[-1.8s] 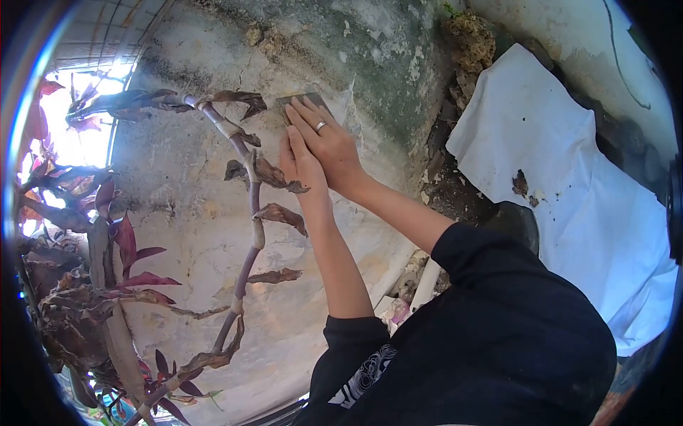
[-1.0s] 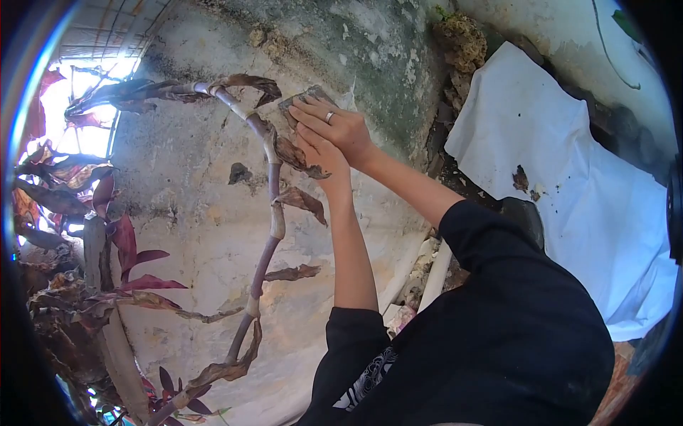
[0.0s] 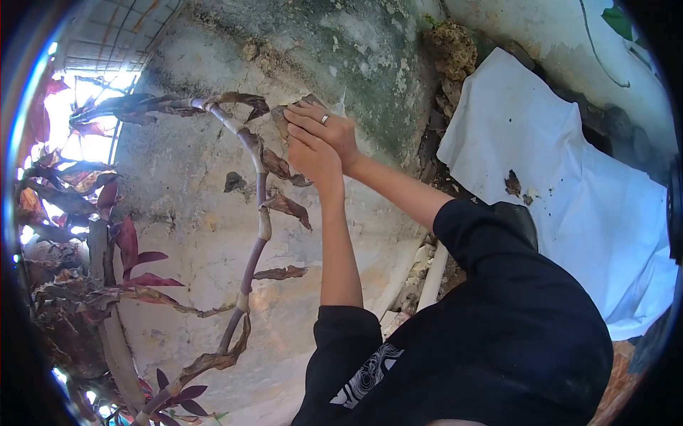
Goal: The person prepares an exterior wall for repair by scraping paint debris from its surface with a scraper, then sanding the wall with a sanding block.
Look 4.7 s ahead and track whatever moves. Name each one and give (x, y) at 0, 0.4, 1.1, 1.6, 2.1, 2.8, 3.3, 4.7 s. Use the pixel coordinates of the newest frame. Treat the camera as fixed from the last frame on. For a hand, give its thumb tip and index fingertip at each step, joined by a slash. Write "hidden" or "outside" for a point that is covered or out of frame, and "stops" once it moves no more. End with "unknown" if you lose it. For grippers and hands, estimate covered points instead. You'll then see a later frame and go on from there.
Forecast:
left hand: (294, 124)/(303, 121) (289, 127)/(300, 123) (292, 123)/(309, 122) (299, 122)/(310, 109) (293, 123)/(306, 115) (296, 125)/(304, 127) (299, 122)/(305, 121) (289, 111)/(294, 113)
right hand: (298, 133)/(287, 127) (294, 137)/(286, 127) (295, 130)/(289, 120) (306, 123)/(298, 120) (297, 130)/(292, 121) (330, 120)/(329, 129) (320, 103)/(322, 118) (319, 100)/(315, 121)

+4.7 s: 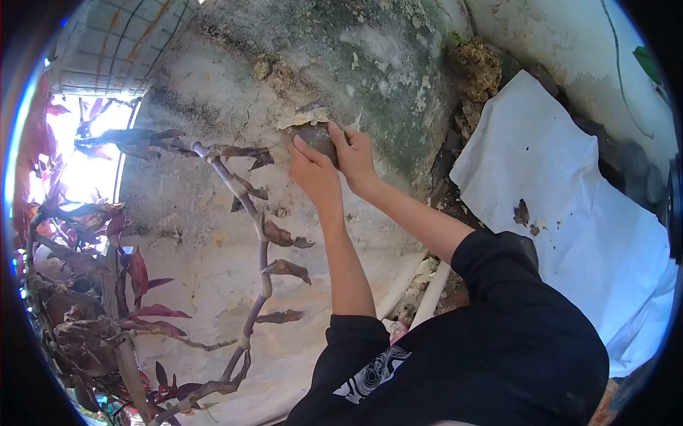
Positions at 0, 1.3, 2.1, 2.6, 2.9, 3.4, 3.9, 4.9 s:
flat metal scraper with dark grip: (314, 140) (337, 135) (380, 202) (313, 146) hidden hidden hidden (334, 139)
left hand: (300, 138)/(305, 137) (322, 131)/(328, 144) (372, 205)/(374, 213) (322, 323)/(340, 317) (345, 365)/(357, 362) (329, 384)/(338, 380) (327, 395)/(335, 391) (327, 388)/(334, 384)
right hand: (332, 125)/(327, 145) (365, 136)/(351, 151) (385, 225)/(380, 198) (311, 163)/(320, 128) (313, 144)/(316, 139) (303, 143)/(313, 137) (303, 162)/(310, 144) (331, 157)/(336, 145)

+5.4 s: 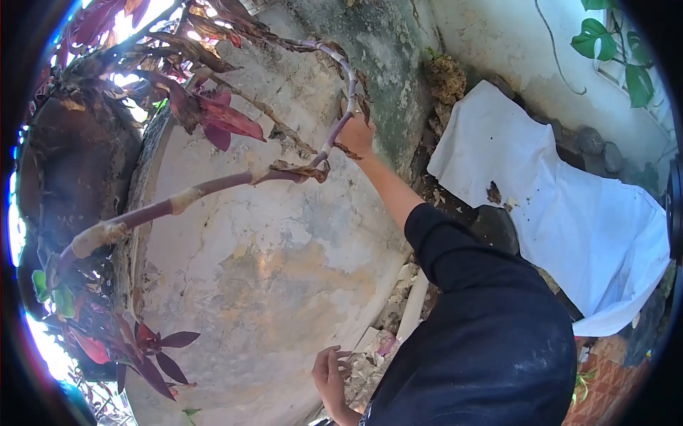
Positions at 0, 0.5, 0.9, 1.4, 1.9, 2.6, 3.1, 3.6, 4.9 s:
flat metal scraper with dark grip: hidden hidden hidden (354, 109) (354, 99) (358, 97) (388, 87) (362, 119) (352, 113)
left hand: (333, 352)/(339, 349) (345, 356)/(351, 354) (352, 356)/(359, 354) (356, 348)/(363, 347) (359, 327)/(366, 325) (377, 307)/(384, 309) (387, 289)/(393, 292) (385, 299)/(392, 301) (319, 276)/(313, 275)
right hand: (343, 125)/(345, 105) (334, 126)/(343, 106) (328, 107)/(334, 103) (354, 113)/(353, 96) (355, 107)/(360, 94) (360, 113)/(361, 95) (388, 87)/(394, 77) (368, 134)/(367, 119) (349, 124)/(353, 104)

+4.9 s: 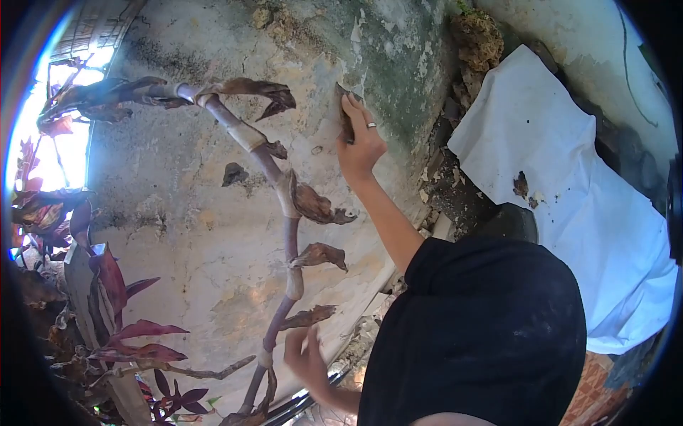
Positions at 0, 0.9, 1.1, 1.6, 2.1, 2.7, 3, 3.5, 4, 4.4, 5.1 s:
flat metal scraper with dark grip: (346, 112) (346, 109) (346, 101) (353, 97) (354, 87) (417, 79) (431, 115) (356, 87) (337, 86) (340, 83) (342, 79)
left hand: (309, 334)/(303, 331) (317, 267)/(279, 269) (318, 269)/(297, 268) (316, 269)/(268, 267) (318, 264)/(257, 266) (317, 264)/(257, 264) (318, 263)/(254, 266) (313, 263)/(253, 267) (314, 270)/(259, 268) stops
right hand: (342, 126)/(345, 100) (353, 124)/(349, 95) (349, 119)/(348, 91) (358, 112)/(352, 84) (360, 92)/(362, 64) (430, 74)/(427, 70) (434, 106)/(448, 95) (367, 105)/(353, 78) (337, 98)/(330, 74) (340, 89)/(337, 76) (344, 85)/(342, 72)

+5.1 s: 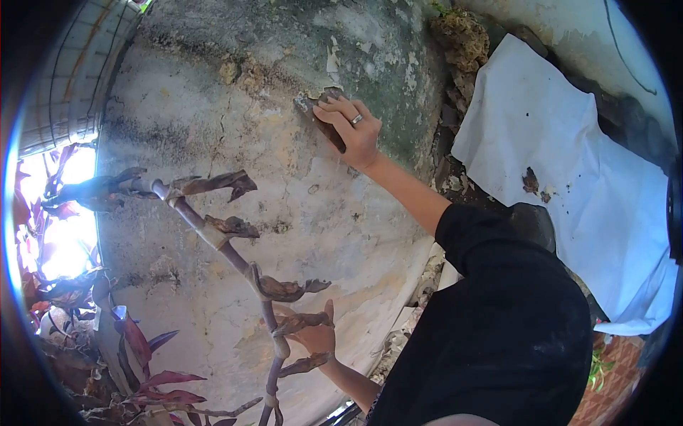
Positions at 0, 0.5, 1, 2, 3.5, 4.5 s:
flat metal scraper with dark grip: (323, 116) (319, 116) (319, 106) (306, 72) (334, 114) (304, 129)
right hand: (327, 121)/(320, 110) (315, 129)/(310, 108) (323, 109)/(314, 93) (304, 79)/(304, 62) (348, 125)/(337, 117) (309, 143)/(306, 141)

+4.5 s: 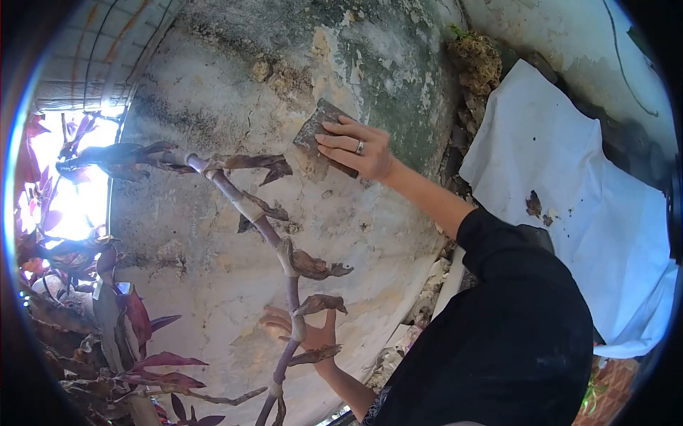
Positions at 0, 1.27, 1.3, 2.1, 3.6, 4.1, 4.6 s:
flat metal scraper with dark grip: (327, 134) (305, 135) (304, 114) (339, 123) (316, 108) (398, 124) (403, 261)
left hand: (335, 307)/(272, 306) (337, 313)/(291, 309) (337, 312)/(292, 308) (336, 308)/(281, 308) (341, 318)/(297, 311) (337, 313)/(272, 308) (396, 294)/(376, 282)
right hand: (329, 148)/(328, 146) (292, 139)/(301, 137) (290, 114)/(300, 112) (343, 137)/(335, 132) (317, 115)/(312, 107) (406, 133)/(409, 117) (409, 261)/(405, 255)

